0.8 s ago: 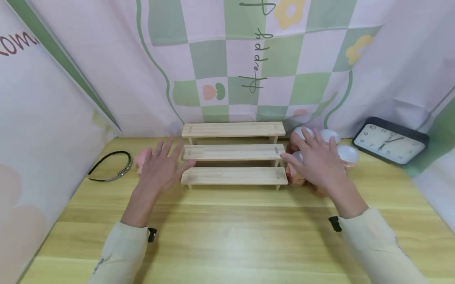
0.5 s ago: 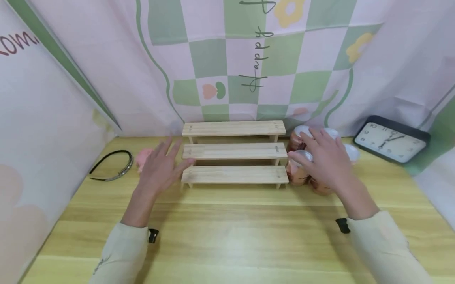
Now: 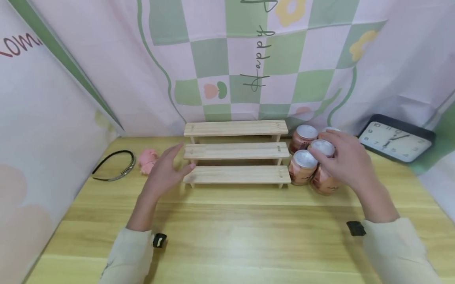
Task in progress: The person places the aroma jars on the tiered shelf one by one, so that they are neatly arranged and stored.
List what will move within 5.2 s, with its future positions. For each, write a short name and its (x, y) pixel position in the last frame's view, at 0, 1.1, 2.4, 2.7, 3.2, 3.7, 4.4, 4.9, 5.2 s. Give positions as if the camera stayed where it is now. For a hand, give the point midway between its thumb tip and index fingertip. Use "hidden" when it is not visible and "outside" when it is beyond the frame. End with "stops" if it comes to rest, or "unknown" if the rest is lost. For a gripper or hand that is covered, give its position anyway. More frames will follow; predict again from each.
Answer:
peach aroma jar with white lid: (351, 156) (351, 156) (346, 155) (349, 155) (357, 147) (357, 138) (332, 133) (304, 132) (289, 131)
left hand: (198, 153) (199, 166) (196, 174) stops
right hand: (323, 143) (360, 148) (359, 151) (362, 150) (375, 138) (374, 130) (351, 123) (319, 122) (302, 120)

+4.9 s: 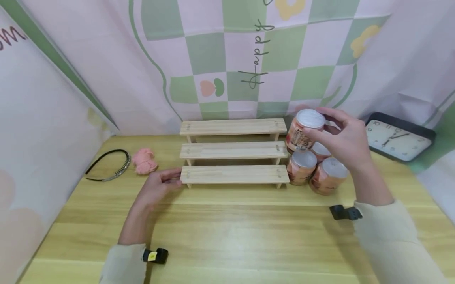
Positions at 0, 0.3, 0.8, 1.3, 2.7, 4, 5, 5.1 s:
peach aroma jar with white lid: (304, 131) (289, 130) (270, 124) (249, 123) (205, 114) (194, 112) stops
right hand: (319, 120) (302, 119) (282, 113) (260, 111) (212, 102) (201, 100) (226, 101) (229, 102)

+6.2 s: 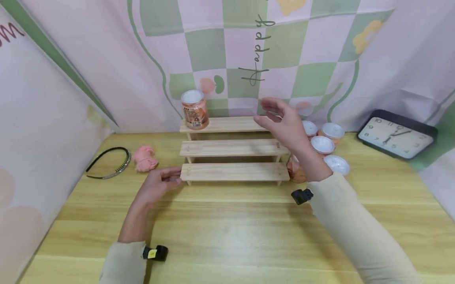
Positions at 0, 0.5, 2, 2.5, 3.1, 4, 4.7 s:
peach aroma jar with white lid: (337, 166) (337, 166) (337, 166) (337, 166) (324, 174) (335, 163) (330, 144)
right hand: (268, 108) (287, 114) (335, 144) (338, 156) (337, 163) (350, 149) (352, 130)

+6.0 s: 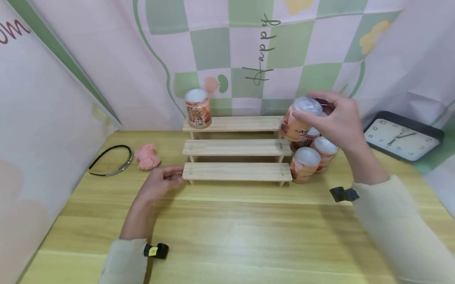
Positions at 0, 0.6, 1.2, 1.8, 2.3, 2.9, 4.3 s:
peach aroma jar with white lid: (300, 119) (285, 109) (274, 108) (267, 108) (261, 107) stops
right hand: (310, 105) (293, 94) (279, 94) (272, 94) (267, 91) (272, 90) (322, 131)

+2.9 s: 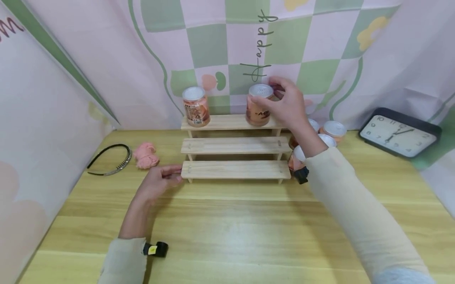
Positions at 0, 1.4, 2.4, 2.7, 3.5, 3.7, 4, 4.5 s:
peach aroma jar with white lid: (327, 142) (327, 142) (321, 149) (320, 149) (321, 144) (322, 142) (325, 135) (323, 126)
right hand: (270, 87) (320, 128) (331, 140) (330, 141) (334, 137) (335, 134) (341, 125) (340, 116)

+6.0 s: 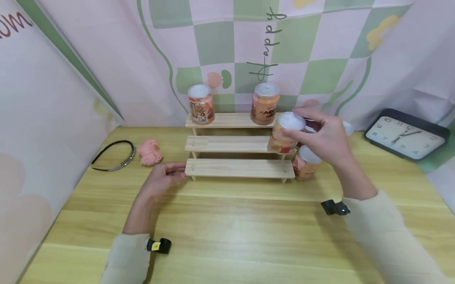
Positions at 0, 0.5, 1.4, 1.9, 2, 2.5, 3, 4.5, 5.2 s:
peach aroma jar with white lid: (286, 133) (271, 135) (240, 134) (223, 132) (220, 132) (209, 133) (202, 132) stops
right hand: (298, 123) (283, 125) (248, 123) (229, 122) (227, 122) (214, 124) (208, 123) (224, 122) (258, 124)

